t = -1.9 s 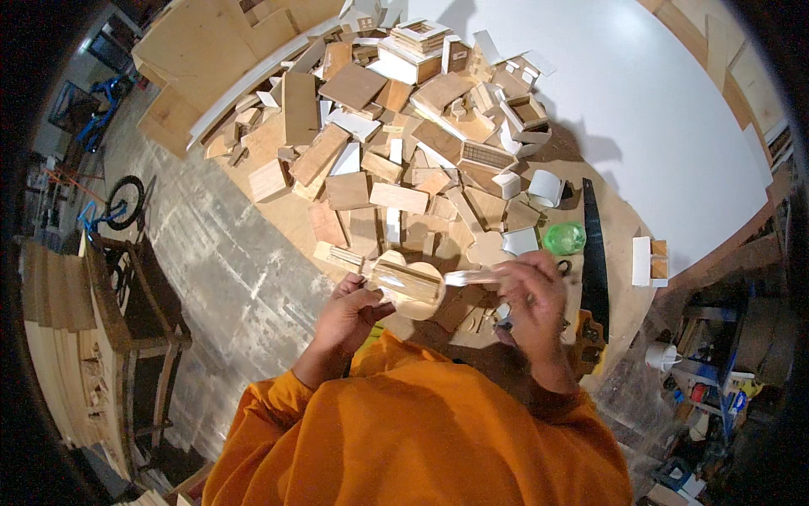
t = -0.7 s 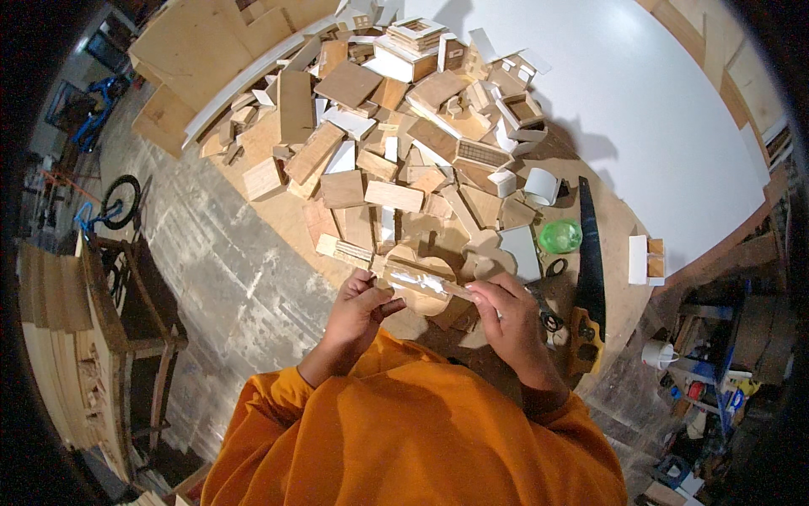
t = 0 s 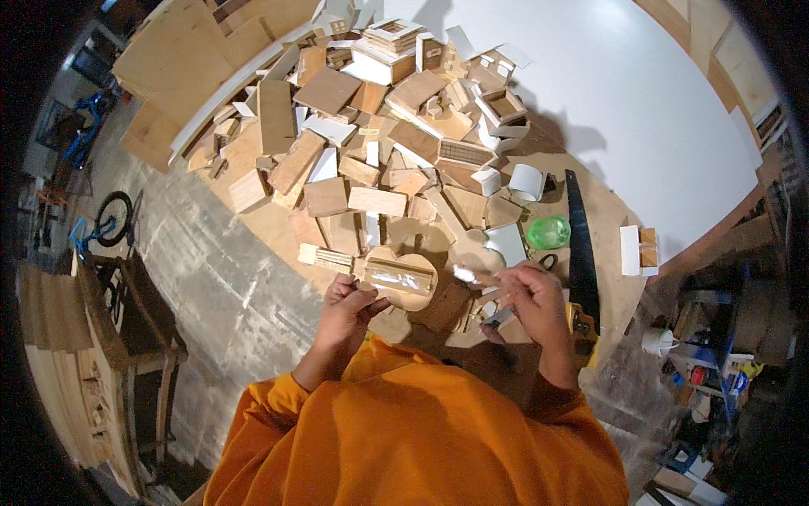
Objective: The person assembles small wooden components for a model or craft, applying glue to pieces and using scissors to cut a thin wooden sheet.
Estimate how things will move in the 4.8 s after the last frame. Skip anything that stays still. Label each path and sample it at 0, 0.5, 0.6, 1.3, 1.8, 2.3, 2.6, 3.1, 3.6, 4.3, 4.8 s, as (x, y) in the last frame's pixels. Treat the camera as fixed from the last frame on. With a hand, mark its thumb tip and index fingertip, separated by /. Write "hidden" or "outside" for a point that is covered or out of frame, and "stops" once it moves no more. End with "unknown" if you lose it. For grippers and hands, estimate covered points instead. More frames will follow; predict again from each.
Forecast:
guitar-shaped wooden base with spacer strips: (384, 275) (383, 274) (382, 275) (392, 274) (399, 277) (401, 274) (383, 271) (353, 269) (373, 273) (382, 280) (385, 290)
flat guitar-shaped plywood cutout: (466, 247) (466, 247) (466, 247) (466, 247) (466, 247) (466, 247) (466, 247) (466, 247) (481, 247) (466, 250) (394, 285)
thin wooden glue stick: (480, 278) (553, 227) (553, 226) (569, 239) (444, 288) (459, 287) (568, 242) stops
left hand: (371, 291)/(363, 279) (367, 290)/(363, 276) (367, 289)/(363, 275) (375, 290)/(372, 277) (388, 292)/(390, 272) (381, 288)/(379, 273) (366, 286)/(360, 274) (342, 286)/(337, 269) (358, 287)/(355, 278) (368, 294)/(367, 282) (388, 297)/(390, 283)
right hand: (505, 279)/(502, 275) (565, 230)/(563, 228) (562, 227)/(560, 226) (584, 242)/(582, 235) (459, 292)/(456, 281) (491, 300)/(482, 294) (579, 267)/(581, 256) (492, 269)/(507, 238) (495, 256)/(494, 242) (470, 286)/(488, 235) (426, 321)/(426, 260)

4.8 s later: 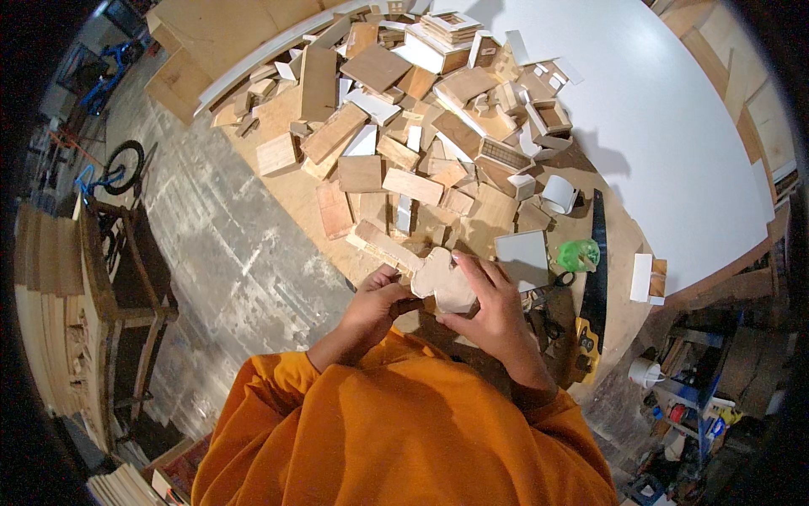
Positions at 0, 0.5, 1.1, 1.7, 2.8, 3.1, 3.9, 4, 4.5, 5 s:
guitar-shaped wooden base with spacer strips: (407, 277) (406, 280) (415, 268) (414, 268) (411, 277) (416, 281) (421, 304) (422, 304) (422, 282) (427, 276)
flat guitar-shaped plywood cutout: (430, 273) (426, 274) (425, 269) (424, 270) (415, 294) (424, 298) (421, 316) (423, 316) (432, 299) (436, 294)
left hand: (409, 285)/(413, 271) (406, 286)/(414, 265) (401, 265)/(408, 258) (391, 258)/(404, 252) (407, 306)/(410, 266) (419, 308)/(427, 274) (402, 326)/(421, 301) (403, 330)/(423, 302) (396, 286)/(408, 262) (394, 273)/(408, 260)
right hand: (447, 314)/(459, 253) (445, 314)/(455, 252) (443, 316)/(471, 245) (441, 319)/(462, 254) (458, 311)/(466, 288) (453, 317)/(467, 282) (467, 333)/(487, 302) (468, 334)/(488, 303) (467, 323)/(479, 294) (463, 318)/(472, 293)

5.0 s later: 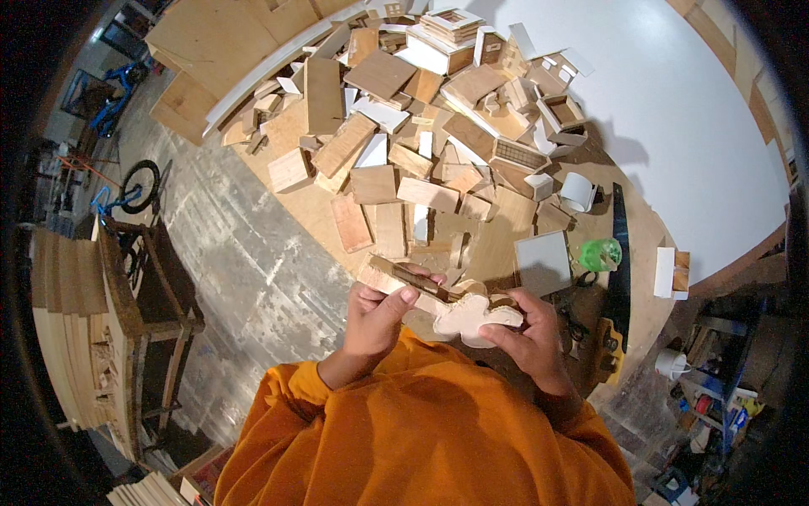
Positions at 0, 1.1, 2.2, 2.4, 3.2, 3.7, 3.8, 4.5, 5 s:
guitar-shaped wooden base with spacer strips: (445, 288) (446, 287) (459, 278) (459, 281) (443, 315) (437, 301) (438, 296) (452, 287) (452, 287)
flat guitar-shaped plywood cutout: (453, 311) (451, 301) (460, 287) (457, 290) (438, 329) (437, 320) (441, 314) (453, 294) (452, 295)
left hand: (411, 288)/(425, 273) (454, 299)/(459, 286) (455, 271)/(460, 259) (453, 281)/(461, 267) (451, 343)/(461, 311) (449, 330)/(449, 302) (450, 326)/(450, 300) (453, 283)/(458, 279) (452, 289)/(459, 280)
right hand: (483, 328)/(492, 302) (472, 316)/(475, 301) (481, 312)/(478, 287) (477, 315)/(479, 291) (474, 349)/(494, 322) (471, 345)/(487, 323) (471, 342)/(485, 321) (476, 309)/(469, 302) (474, 313)/(474, 304)

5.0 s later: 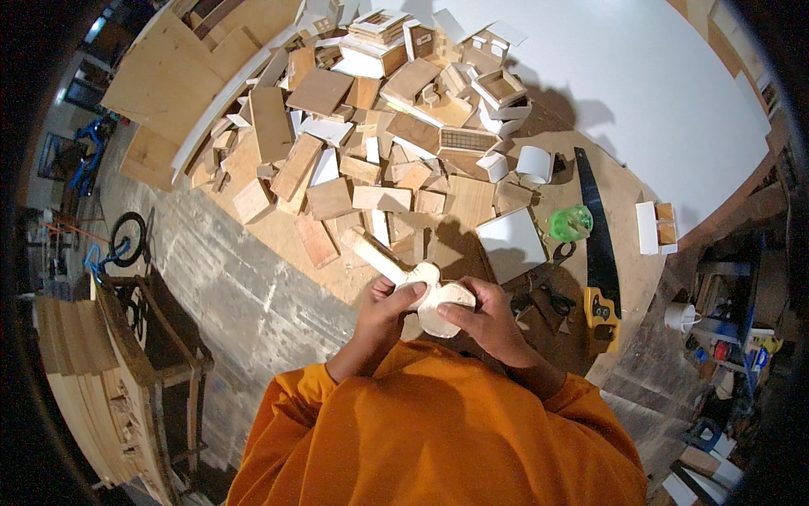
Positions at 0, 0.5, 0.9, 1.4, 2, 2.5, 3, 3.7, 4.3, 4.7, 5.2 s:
guitar-shaped wooden base with spacer strips: (417, 285) (410, 290) (400, 301) (399, 315) (389, 294) (403, 352) (420, 355) (417, 347) (396, 303) (409, 300) (412, 301)
flat guitar-shaped plywood cutout: (418, 292) (411, 304) (399, 316) (396, 332) (374, 296) (408, 377) (423, 366) (422, 359) (393, 317) (409, 309) (414, 309)
left hand: (417, 287)/(424, 277) (410, 305)/(411, 286) (418, 329)/(415, 301) (419, 342)/(416, 316) (357, 286)/(387, 274) (401, 370)/(413, 343) (424, 360)/(436, 344) (422, 340)/(429, 318) (423, 329)/(418, 308) (417, 315)/(420, 302) (419, 309)/(422, 296)
right hand: (442, 306)/(444, 298) (438, 322)/(451, 308) (433, 334)/(449, 317) (433, 347)/(444, 327) (454, 303)/(433, 301) (440, 346)/(446, 313) (453, 344)/(449, 314) (437, 331)/(433, 306) (432, 338)/(438, 320) (428, 328)/(431, 317) (429, 326)/(433, 314)

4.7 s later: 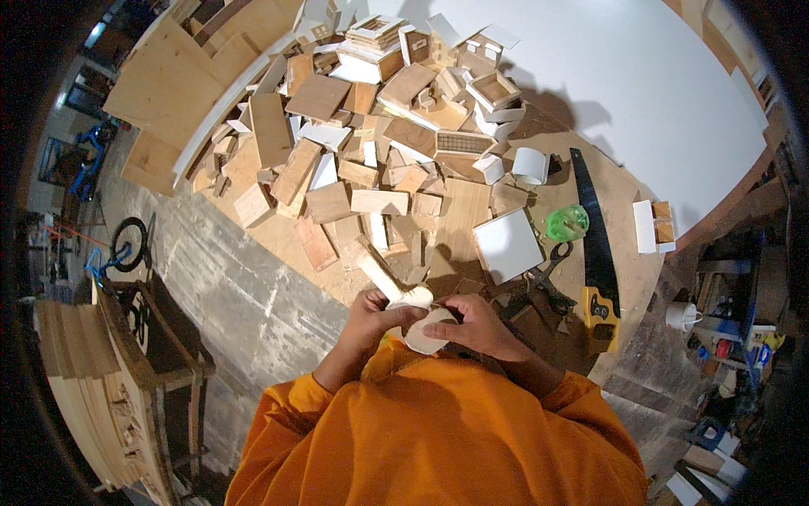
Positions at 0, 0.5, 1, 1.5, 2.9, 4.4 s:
guitar-shaped wooden base with spacer strips: (407, 301) (411, 302) (409, 298) (407, 298) (366, 267) (409, 263)
flat guitar-shaped plywood cutout: (407, 310) (412, 310) (411, 305) (408, 305) (364, 269) (398, 268)
thin notched wood veneer sheet: (460, 231) (460, 231) (460, 231) (460, 231) (499, 252) (462, 214)
left hand: (415, 315)/(418, 303) (417, 310)/(420, 297) (413, 305)/(416, 293) (411, 305)/(413, 293) (366, 267)/(372, 258) (392, 271)/(407, 247)
right hand: (427, 329)/(429, 318) (428, 327)/(432, 315) (426, 326)/(428, 319) (424, 327)/(424, 319) (513, 281)/(517, 275) (497, 267)/(503, 248)

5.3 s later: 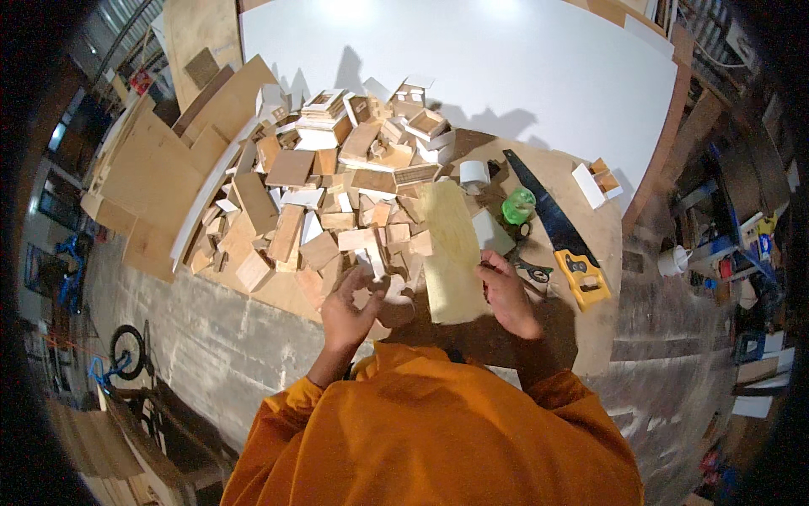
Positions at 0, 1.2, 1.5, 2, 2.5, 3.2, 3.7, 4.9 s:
thin notched wood veneer sheet: (451, 253) (391, 310) (402, 309) (398, 302) (410, 310) (405, 282) (366, 258) (376, 268)
black-handled scissors: (521, 257) (521, 266) (537, 275) (513, 280) (476, 273) (481, 258) (458, 234) (424, 261)
left hand: (381, 291)/(365, 272) (352, 306)/(358, 300) (365, 305)/(369, 298) (352, 297)/(355, 290) (358, 304)/(360, 295) (348, 298)/(349, 287) (344, 317)/(361, 300) (371, 311)/(346, 286)
right hand: (476, 268)/(469, 258) (536, 280)/(523, 251) (550, 298)/(545, 276) (506, 305)/(516, 274) (472, 314)/(466, 278) (465, 278)/(468, 260) (445, 255)/(449, 235) (426, 288)/(428, 263)

